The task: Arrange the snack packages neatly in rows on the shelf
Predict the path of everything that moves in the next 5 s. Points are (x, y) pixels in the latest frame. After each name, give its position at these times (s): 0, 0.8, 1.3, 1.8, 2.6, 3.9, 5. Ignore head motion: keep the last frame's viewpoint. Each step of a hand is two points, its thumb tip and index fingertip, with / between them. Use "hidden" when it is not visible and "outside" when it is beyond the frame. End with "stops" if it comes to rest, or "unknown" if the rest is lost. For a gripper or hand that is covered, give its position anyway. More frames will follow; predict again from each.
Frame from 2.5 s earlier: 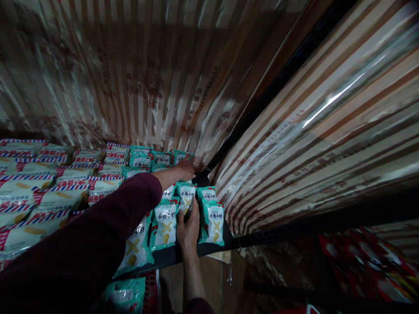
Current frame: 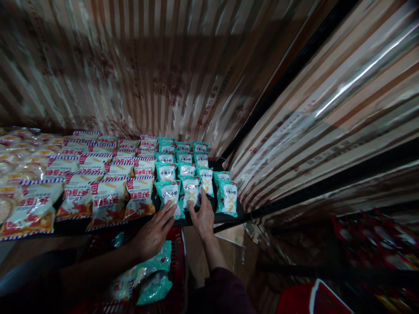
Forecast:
left hand: (166, 229)/(176, 222) (162, 228)/(173, 211) (163, 225)/(175, 208) (160, 219)/(172, 203) (159, 218)/(173, 201) (159, 217)/(174, 201) (222, 219)/(220, 203)
right hand: (191, 201)/(202, 188) (181, 208)/(180, 201) (180, 206)/(178, 196) (176, 203)/(174, 193) (189, 200)/(200, 188) (183, 195)/(192, 182) (234, 200)/(243, 197)

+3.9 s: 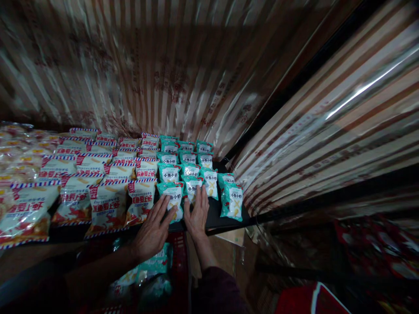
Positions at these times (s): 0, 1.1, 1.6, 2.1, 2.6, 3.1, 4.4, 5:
teal snack packet: (233, 202) (235, 200) (234, 198) (220, 197) (217, 198) (218, 199) (225, 200) (223, 197)
left hand: (163, 224)/(179, 208) (229, 226)/(227, 209) (239, 214)/(233, 201) (226, 217)/(221, 200) (223, 217)/(218, 200) (221, 217)/(215, 199) (222, 205)/(212, 189) (219, 215)/(212, 199)
right hand: (187, 199)/(197, 186) (241, 205)/(249, 201) unknown

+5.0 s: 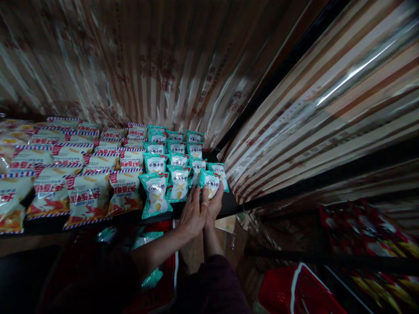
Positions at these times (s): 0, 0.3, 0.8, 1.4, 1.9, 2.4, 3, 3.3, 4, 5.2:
teal snack packet: (210, 185) (209, 182) (207, 184) (204, 184) (204, 185) (203, 188) stops
left hand: (204, 202)/(199, 188) (203, 214)/(199, 195) (199, 215)/(196, 195) (198, 210)/(199, 192) (196, 210)/(197, 193) (161, 234)/(177, 217) (152, 224)/(165, 212) (150, 221)/(163, 211) (147, 215)/(159, 201) (148, 211)/(162, 199)
right hand: (207, 187)/(221, 182) (206, 185)/(219, 179) (200, 186)/(219, 180) (201, 188)/(214, 179) (201, 189)/(215, 180) (189, 196)/(193, 183) (181, 194)/(183, 185) (181, 193)/(182, 185) (163, 201)/(161, 192) (171, 197)/(171, 185)

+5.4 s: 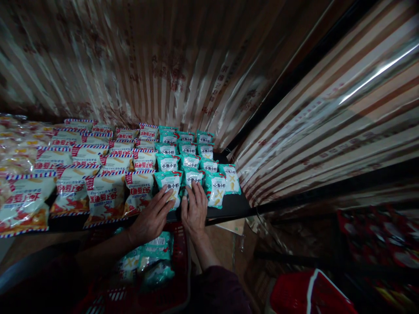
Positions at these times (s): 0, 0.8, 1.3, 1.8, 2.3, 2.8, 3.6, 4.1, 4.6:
right hand: (186, 198)/(186, 187) (188, 195)/(187, 183) (186, 193)/(186, 181) (188, 193)/(187, 184) (189, 194)/(190, 182) (212, 192)/(225, 183) (206, 193)/(219, 182) (181, 205)/(182, 190) (179, 205)/(176, 194)

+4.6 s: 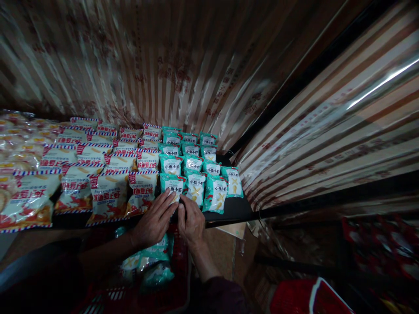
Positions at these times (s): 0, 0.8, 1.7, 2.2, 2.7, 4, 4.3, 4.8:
left hand: (166, 216)/(180, 203) (167, 217)/(181, 202) (169, 233)/(186, 223) (167, 231)/(182, 218) (166, 229)/(181, 215) (166, 220)/(179, 204) stops
right hand: (181, 206)/(178, 196) (192, 201)/(191, 189) (217, 195)/(227, 185) (201, 202)/(207, 188) (183, 205)/(182, 193) (179, 205)/(177, 191) (173, 202)/(172, 188) (181, 207)/(175, 203)

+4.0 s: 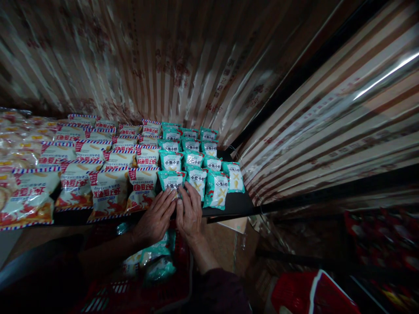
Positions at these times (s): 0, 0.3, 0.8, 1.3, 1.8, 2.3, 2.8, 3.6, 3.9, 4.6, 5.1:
teal snack packet: (172, 189) (171, 189) (171, 189) (172, 190) (172, 191) (172, 191) (173, 191) (172, 193) (171, 194) (167, 194) (166, 197)
left hand: (167, 216)/(180, 200) (167, 215)/(179, 199) (165, 215)/(178, 201) (166, 215)/(180, 200) (166, 215)/(181, 201) (166, 215)/(181, 200) (166, 215)/(181, 200) (169, 214)/(182, 199) (167, 216)/(181, 202) (143, 215)/(149, 196) (139, 212)/(146, 195)
right hand: (180, 201)/(178, 187) (174, 198)/(172, 184) (182, 203)/(176, 199) (193, 200)/(190, 189) (195, 192)/(199, 180) (194, 186)/(213, 176) (196, 189)/(205, 177) (193, 189)/(206, 177) (191, 193)/(204, 179) (159, 192)/(157, 179) (144, 168)/(144, 168)

